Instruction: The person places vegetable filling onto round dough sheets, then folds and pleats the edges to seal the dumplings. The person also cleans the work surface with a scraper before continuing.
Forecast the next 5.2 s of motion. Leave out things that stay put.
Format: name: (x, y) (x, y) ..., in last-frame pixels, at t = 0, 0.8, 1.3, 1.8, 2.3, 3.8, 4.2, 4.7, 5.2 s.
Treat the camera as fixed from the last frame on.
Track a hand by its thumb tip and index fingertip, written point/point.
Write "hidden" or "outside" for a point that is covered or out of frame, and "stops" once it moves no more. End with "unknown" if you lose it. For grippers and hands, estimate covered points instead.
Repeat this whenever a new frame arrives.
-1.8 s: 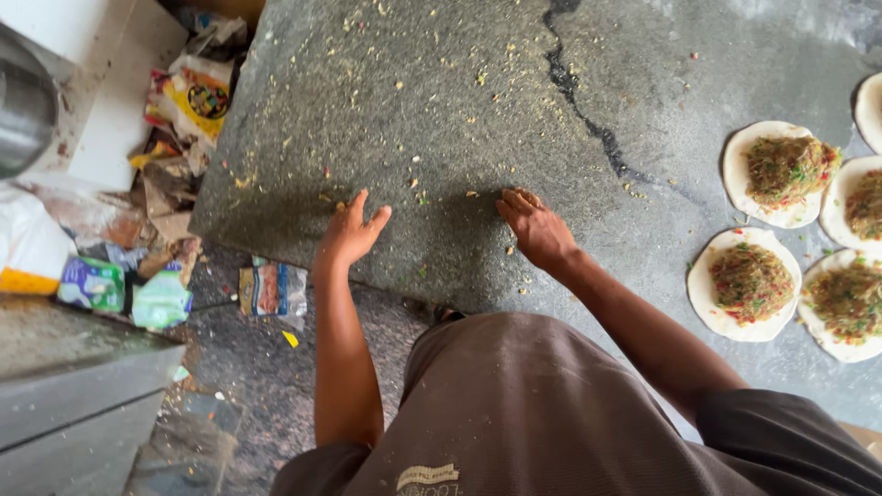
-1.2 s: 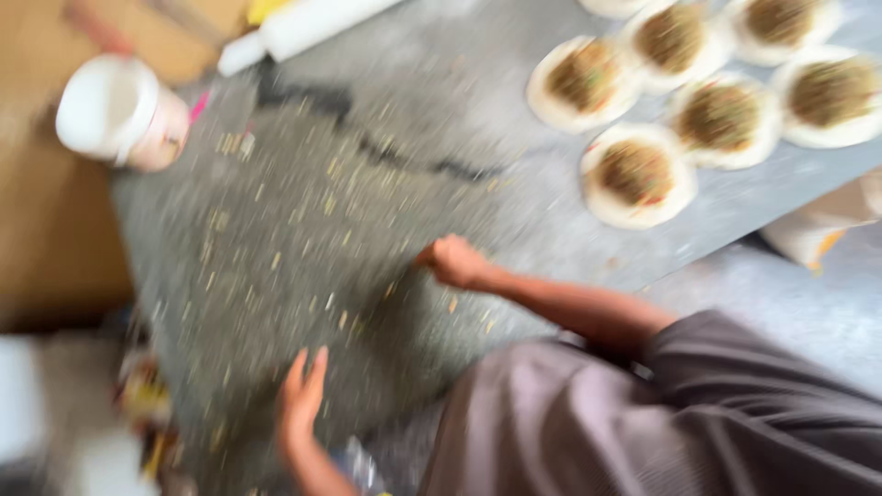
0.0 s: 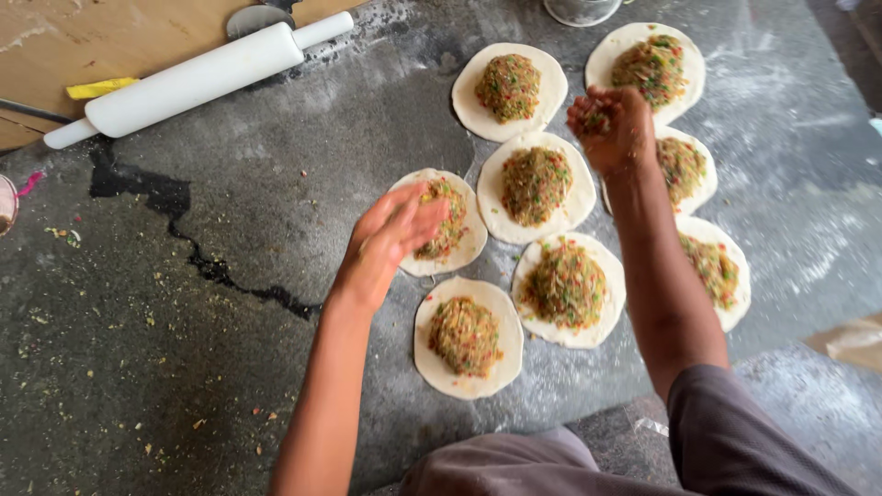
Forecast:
left hand: (408, 205)/(423, 189) (522, 4)/(519, 5) (341, 286)/(324, 278) (213, 477)/(208, 458) outside outside outside outside outside
right hand: (604, 94)/(593, 94) (526, 12)/(518, 2) (507, 210)/(489, 218) outside outside outside outside outside outside

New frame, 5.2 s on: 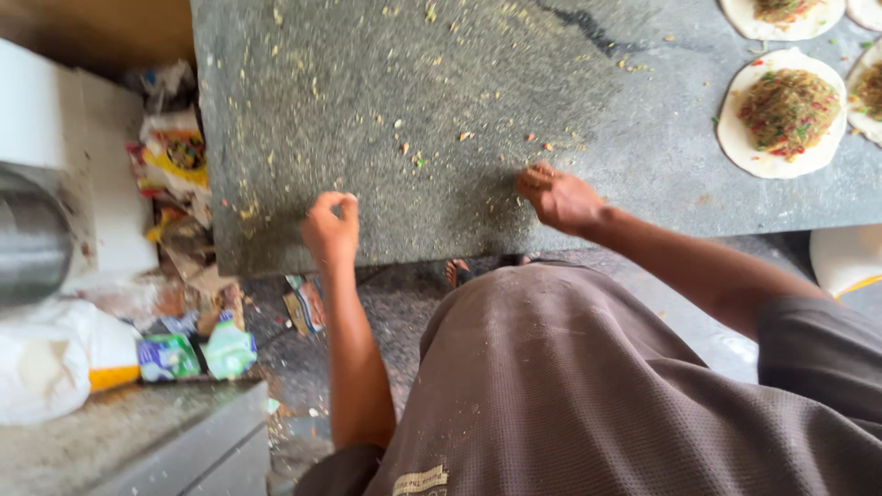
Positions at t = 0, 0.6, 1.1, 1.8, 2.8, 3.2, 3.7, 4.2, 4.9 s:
left hand: (348, 198)/(340, 199) (372, 192)/(366, 196) (360, 203)/(356, 208) (359, 211)/(355, 219) (626, 101)/(614, 106) outside outside outside (748, 12)/(698, 22)
right hand: (533, 197)/(516, 186) (551, 144)/(534, 136) (422, 139)/(414, 139) (464, 156)/(456, 155) outside outside outside outside outside

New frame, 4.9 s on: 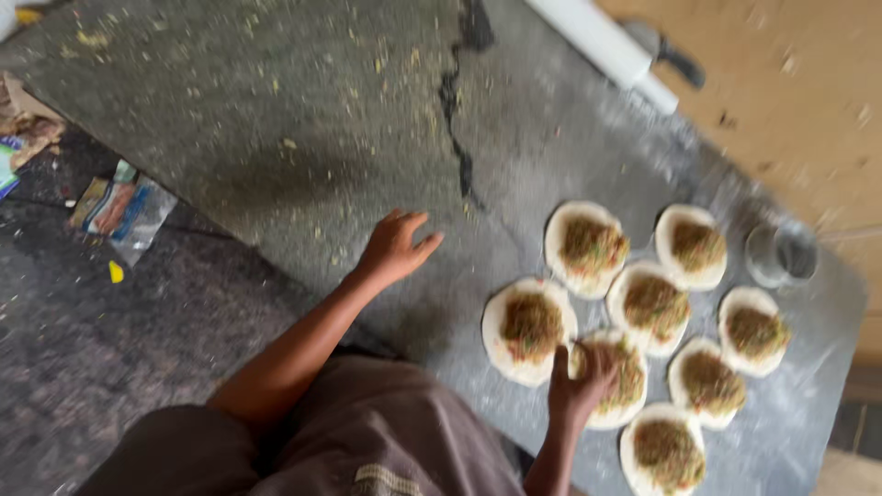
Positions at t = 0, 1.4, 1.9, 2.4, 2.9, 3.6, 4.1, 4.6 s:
left hand: (437, 240)/(422, 220) outside outside outside outside outside outside outside
right hand: (558, 348)/(575, 342) (193, 113)/(191, 112) (162, 95)/(158, 96) outside outside outside outside unknown

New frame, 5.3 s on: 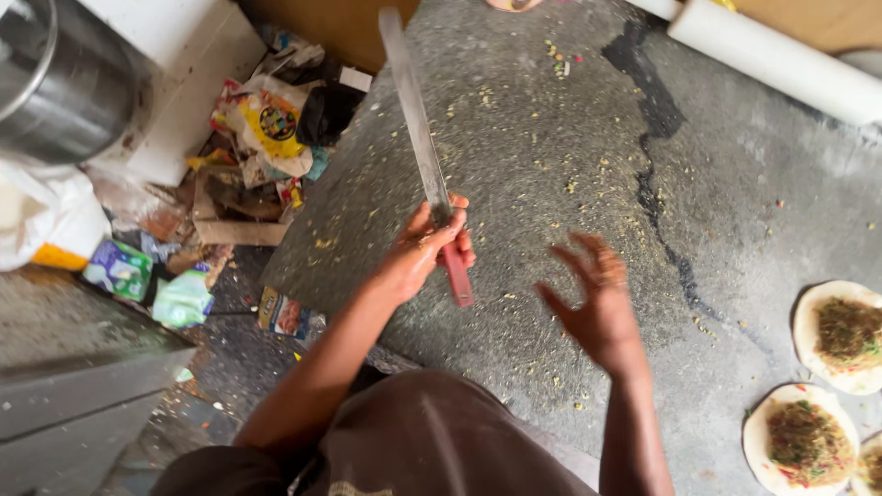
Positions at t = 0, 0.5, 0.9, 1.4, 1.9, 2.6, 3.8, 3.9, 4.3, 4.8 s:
long palette knife with red handle: (429, 163) (278, 195) (285, 211) (359, 220) (357, 218) (203, 220) (119, 307) (128, 284) (154, 251) (128, 287)
left hand: (458, 214)/(464, 207) (272, 260)/(300, 295) (266, 271)/(284, 311) (315, 268)/(318, 305) (308, 268)/(310, 307) (206, 263)/(242, 306) (122, 337)/(183, 374) (135, 326)/(198, 360) (172, 301)/(238, 335) (156, 343)/(188, 348)
right hand: (539, 286)/(555, 245) (429, 155)/(421, 154) (363, 153)/(372, 156) (330, 145)/(300, 148) (326, 145)/(260, 124) (221, 229)/(225, 205) (212, 114)/(213, 105) (241, 177)/(249, 172) (169, 262)/(159, 249) (189, 335)/(127, 333)

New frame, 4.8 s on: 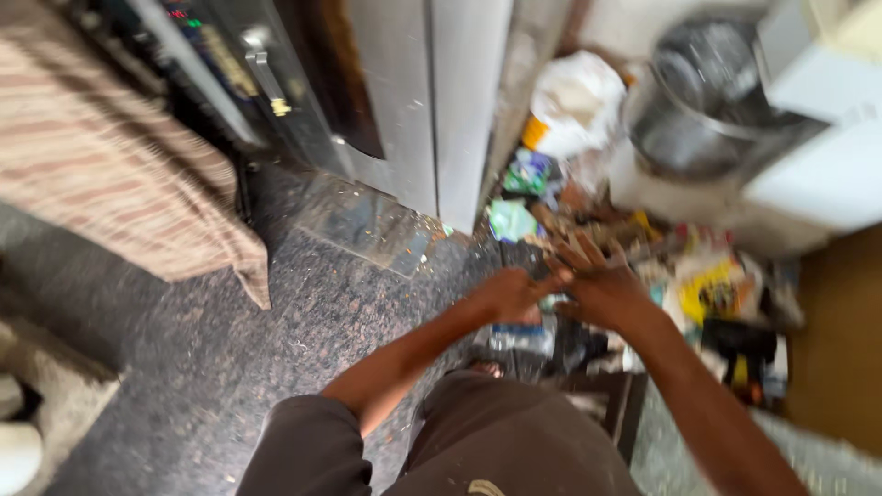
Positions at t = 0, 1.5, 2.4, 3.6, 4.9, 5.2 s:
long palette knife with red handle: (606, 263) (714, 303) (698, 264) (704, 229) outside (835, 402)
left hand: (565, 299)/(537, 304) (651, 313)/(595, 339) (624, 297)/(587, 320) (684, 316)/(666, 337) (778, 469)/(693, 433) (764, 407)/(673, 403)
right hand: (559, 311)/(550, 260) (824, 326)/(708, 259) (787, 316)/(718, 269) outside (826, 426)/(866, 422) (783, 400)/outside

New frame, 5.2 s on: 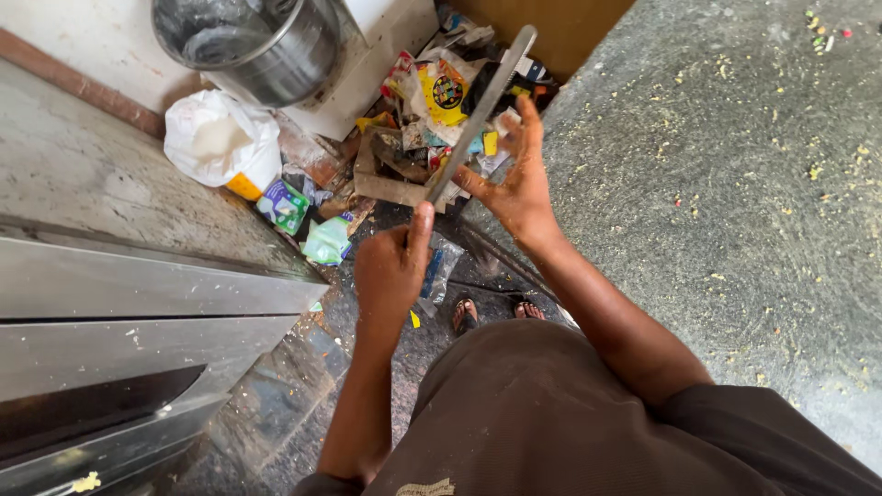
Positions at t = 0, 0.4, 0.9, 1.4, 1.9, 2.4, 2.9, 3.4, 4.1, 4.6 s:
long palette knife with red handle: (462, 149) (429, 171) (420, 180) (426, 198) (454, 188) (452, 182) (458, 191) (473, 193) (494, 196) (431, 157)
left hand: (437, 214)/(427, 266) (416, 222)/(423, 278) (404, 235)/(406, 291) (390, 245)/(382, 291) (401, 251)/(402, 306) (401, 241)/(410, 294) (427, 262)/(430, 274) (408, 239)/(405, 285) (450, 245)/(444, 277) (409, 212)/(417, 264)
right hand: (454, 180)/(525, 99) (445, 179)/(538, 89) (426, 240)/(467, 105) (442, 298)/(388, 208) (451, 331)/(371, 248) (422, 319)/(360, 248) (409, 314)/(356, 254) (448, 290)/(403, 231) (499, 87)/(432, 104) (472, 106)/(459, 95)

